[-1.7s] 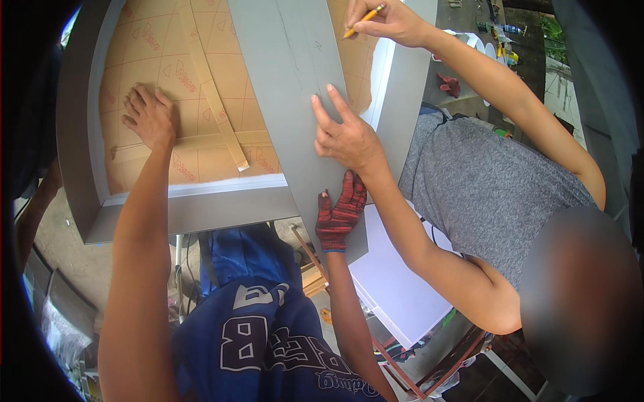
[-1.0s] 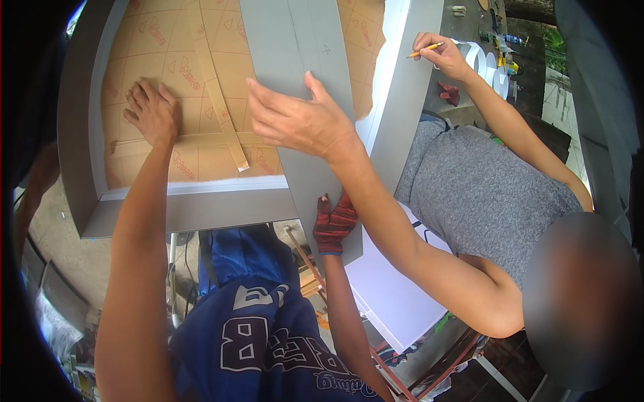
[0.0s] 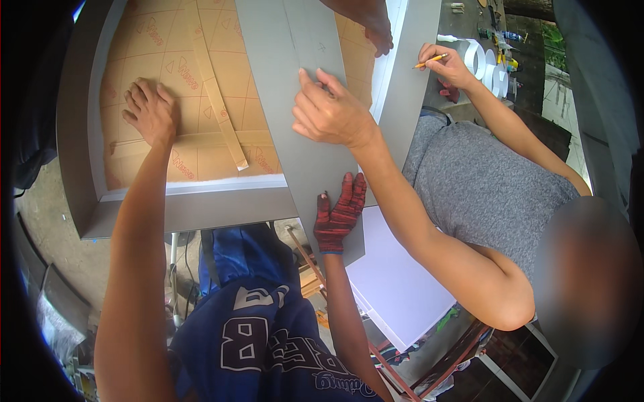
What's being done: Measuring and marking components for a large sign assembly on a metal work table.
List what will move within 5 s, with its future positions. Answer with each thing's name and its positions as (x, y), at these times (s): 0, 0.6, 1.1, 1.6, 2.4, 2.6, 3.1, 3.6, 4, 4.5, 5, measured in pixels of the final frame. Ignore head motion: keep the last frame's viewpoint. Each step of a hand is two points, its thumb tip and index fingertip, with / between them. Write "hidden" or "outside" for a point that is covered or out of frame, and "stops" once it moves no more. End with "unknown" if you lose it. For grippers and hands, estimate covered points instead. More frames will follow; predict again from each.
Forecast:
left hand: (160, 85)/(139, 78) (164, 87)/(144, 80) (168, 90)/(146, 84) (165, 90)/(143, 84) (176, 91)/(143, 73) (180, 127)/(151, 78) (191, 134)/(147, 87) (186, 132)/(149, 78) (190, 137)/(152, 78) unknown

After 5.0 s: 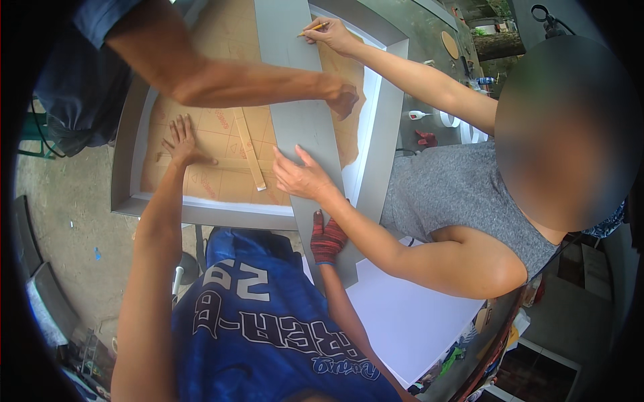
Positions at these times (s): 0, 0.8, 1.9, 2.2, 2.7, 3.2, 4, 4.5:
right hand: (316, 213)/(344, 202) (317, 211)/(345, 200) (313, 208)/(333, 196) (308, 201)/(327, 188) (311, 202)/(333, 188) (312, 201)/(337, 186) (313, 202)/(345, 188) (311, 208)/(337, 195)

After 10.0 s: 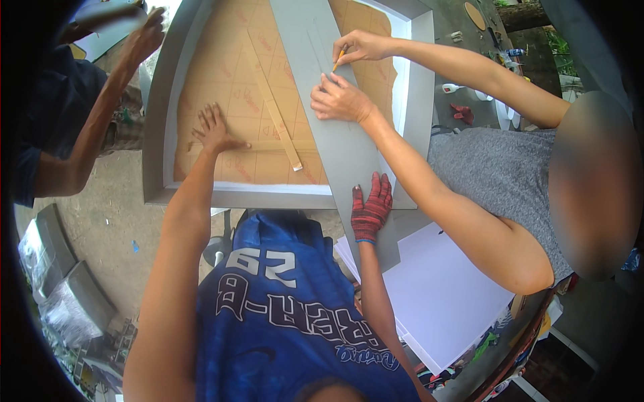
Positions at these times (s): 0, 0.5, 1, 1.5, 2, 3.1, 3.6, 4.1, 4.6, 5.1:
right hand: (358, 189)/(377, 175) (356, 191)/(376, 177) (358, 191)/(377, 176) (359, 190)/(379, 176) (350, 189)/(370, 176) (297, 186)/(319, 172) (300, 191)/(318, 177) unknown

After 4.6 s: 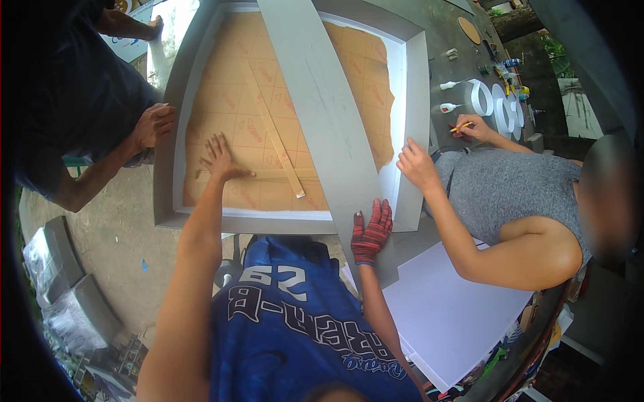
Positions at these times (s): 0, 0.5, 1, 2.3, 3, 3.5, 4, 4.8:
long brown paper-covered strip: (268, 174) (268, 174) hidden (230, 146) (232, 156) (226, 161) (233, 171) (241, 168)
right hand: (360, 215)/(379, 201) (364, 210)/(384, 196) (360, 210)/(381, 196) (359, 201)/(378, 190) (359, 200)/(379, 188) (360, 200)/(381, 188) stops

